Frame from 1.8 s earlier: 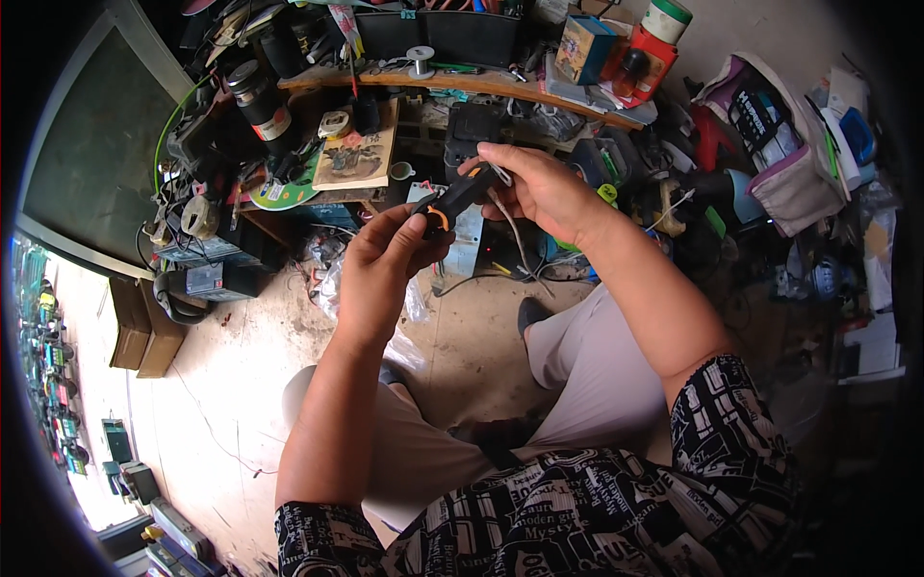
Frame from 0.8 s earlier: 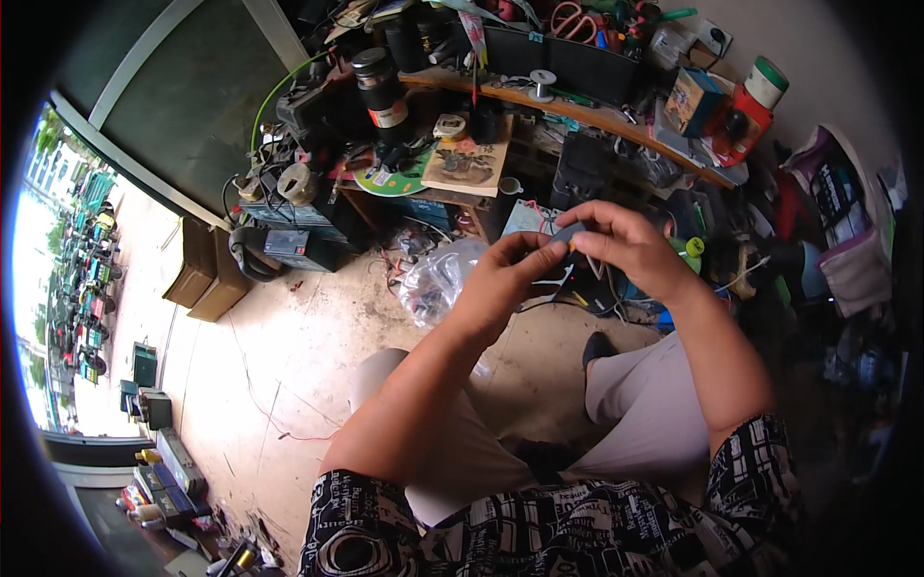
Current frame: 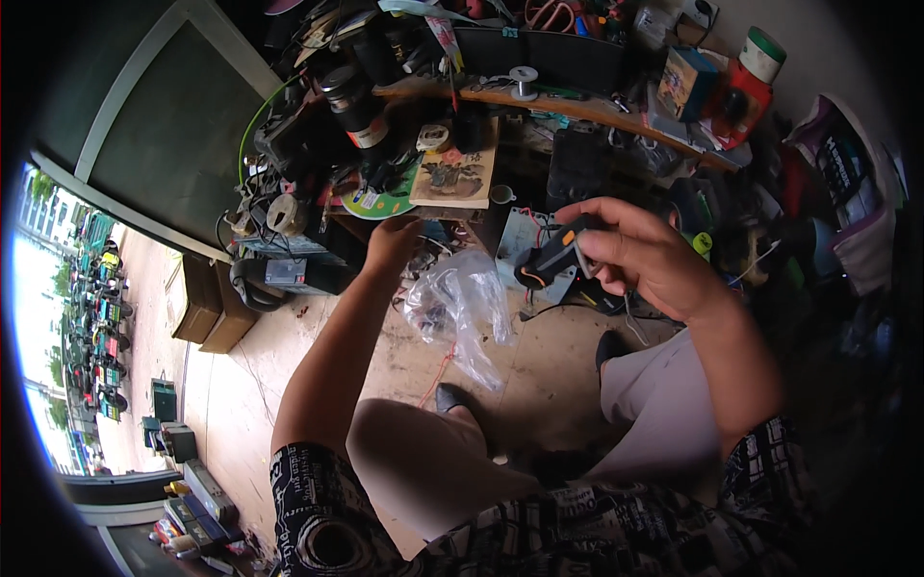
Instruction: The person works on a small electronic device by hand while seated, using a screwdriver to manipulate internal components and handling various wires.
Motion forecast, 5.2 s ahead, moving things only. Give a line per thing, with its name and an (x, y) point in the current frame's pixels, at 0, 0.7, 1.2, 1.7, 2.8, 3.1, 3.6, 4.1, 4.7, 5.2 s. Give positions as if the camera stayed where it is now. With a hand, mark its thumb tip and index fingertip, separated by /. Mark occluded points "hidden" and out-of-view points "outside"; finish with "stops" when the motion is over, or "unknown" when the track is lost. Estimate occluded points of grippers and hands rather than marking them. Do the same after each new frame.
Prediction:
black and orange bike light: (557, 251) (583, 164) (496, 244) (552, 219) (522, 229) (524, 234) (543, 244) stops
white cable with heart-shaped loop: (580, 257) (634, 144) (564, 178) (575, 175) (569, 181) (574, 180) (570, 185) stops
left hand: (419, 218)/(423, 219) (372, 174)/(375, 178) (460, 246)/(510, 249) (507, 255)/(536, 259) (510, 252)/(513, 252) (506, 253)/(513, 264) (517, 257)/(539, 271) (523, 262)/(536, 265) (520, 261)/(532, 267) (519, 264)/(540, 264)
right hand: (588, 248)/(564, 223) (624, 160)/(597, 188) (559, 204)/(537, 204) (572, 188)/(572, 203) (572, 191)/(562, 219) (569, 205)/(566, 214) (562, 212)/(564, 216) (562, 220)/(564, 221) (558, 234)/(559, 227) (560, 238)/(560, 228)

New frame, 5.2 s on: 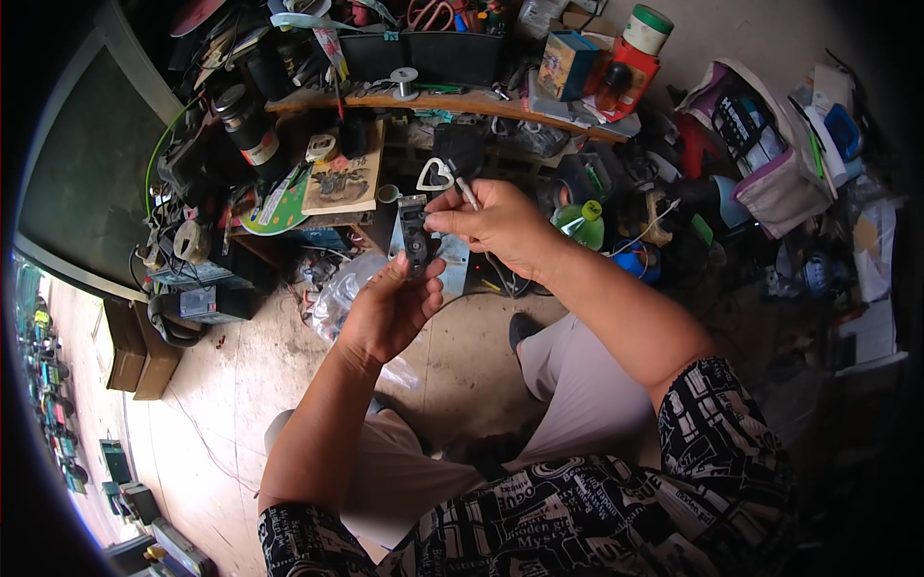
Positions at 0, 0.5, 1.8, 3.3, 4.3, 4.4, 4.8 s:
black and orange bike light: (414, 234) (424, 233) (419, 237) (413, 254) (413, 258) (411, 260) (409, 269)
white cable with heart-shaped loop: (437, 176) (446, 175) (433, 177) (422, 207) (418, 211) (416, 213) (407, 220)
left hand: (402, 255)/(423, 252) (411, 255)/(424, 250) (420, 269)/(404, 255) (426, 273)/(402, 253) (426, 275)/(402, 256) (424, 275)/(398, 251) (401, 283)/(385, 247)
right hand: (434, 223)/(434, 214) (442, 206)/(441, 211) (432, 226)/(430, 210) (419, 252)/(423, 244) (419, 265)/(419, 239) (419, 268)/(419, 242) (418, 272)/(422, 243)

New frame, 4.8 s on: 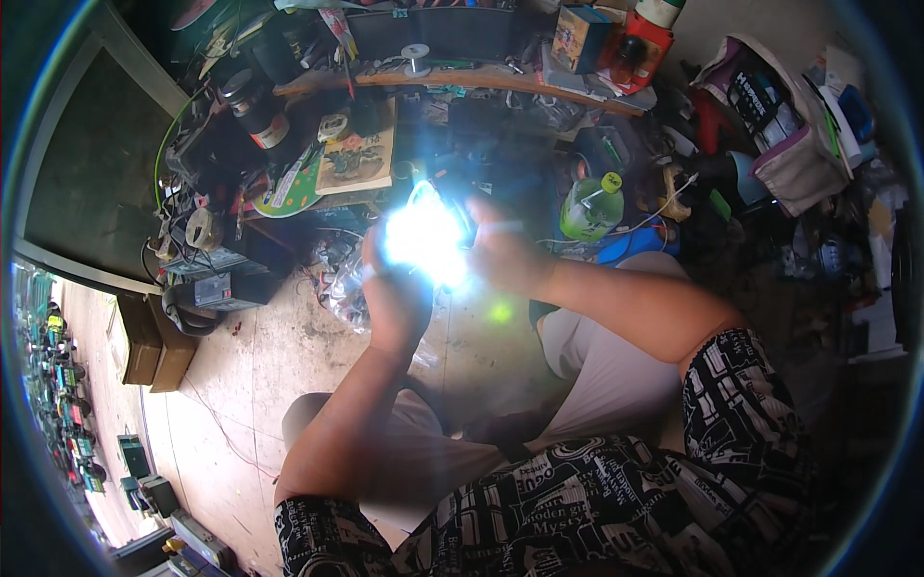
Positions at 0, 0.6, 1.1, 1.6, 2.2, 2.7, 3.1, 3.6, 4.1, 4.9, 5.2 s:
black and orange bike light: (429, 242) (435, 235) (432, 235) (437, 238) (396, 214) (424, 220) (411, 215) (408, 216) (419, 211) stops
white cable with heart-shaped loop: (426, 192) (433, 190) (434, 191) (438, 187) (462, 162) (453, 170) (452, 177) (456, 172) stops
left hand: (420, 258)/(403, 221) (443, 251)/(421, 232) (446, 252)/(421, 237) (452, 254)/(421, 236) (375, 227)/(393, 225) (399, 231)/(422, 224) (390, 229)/(416, 223) (390, 226)/(415, 221) (402, 226)/(414, 212) stops
right hand: (438, 245)/(442, 216) (443, 240)/(444, 218) (441, 240)/(440, 217) (441, 234)/(442, 214) (463, 186)/(453, 187) (458, 195)/(446, 201) (452, 211)/(447, 210) (454, 204)/(453, 210) (462, 191)/(459, 199) stops

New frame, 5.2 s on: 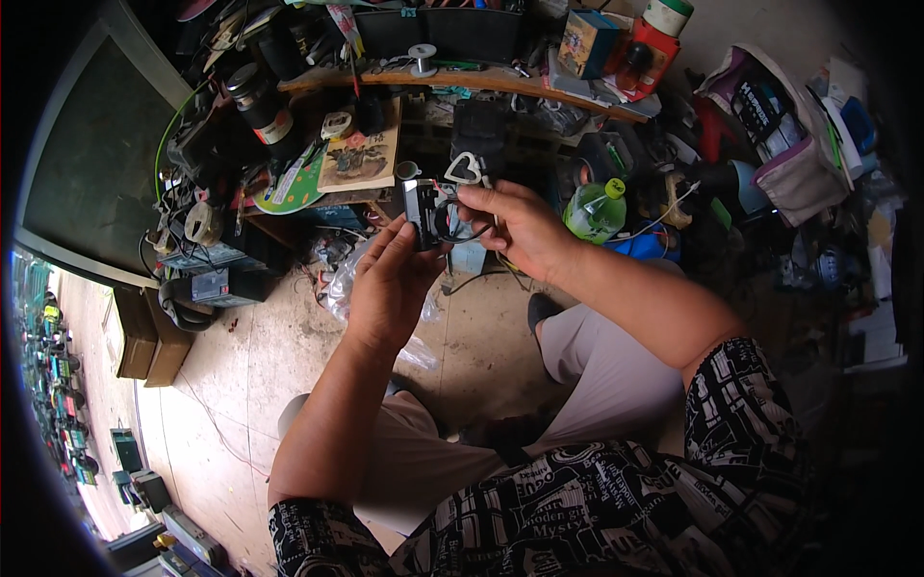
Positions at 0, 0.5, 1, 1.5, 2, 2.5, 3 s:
black and orange bike light: (423, 213) (427, 224) (434, 215) (434, 228) (450, 225) (447, 248) (442, 247)
white cable with heart-shaped loop: (466, 170) (468, 170) (471, 167) (459, 182) (465, 180) (453, 193) (450, 196)
left hand: (407, 230)/(418, 212) (404, 227)/(435, 213) (434, 238)/(416, 206) (446, 253)/(422, 220) (449, 249)/(429, 224) (421, 238)/(437, 231) (435, 244)/(442, 232)
right hand: (470, 187)/(467, 205) (468, 194)/(463, 205) (474, 187)/(472, 197) (457, 213)/(461, 217) (464, 202)/(467, 209) (452, 221)/(456, 225) (449, 228)/(452, 224)

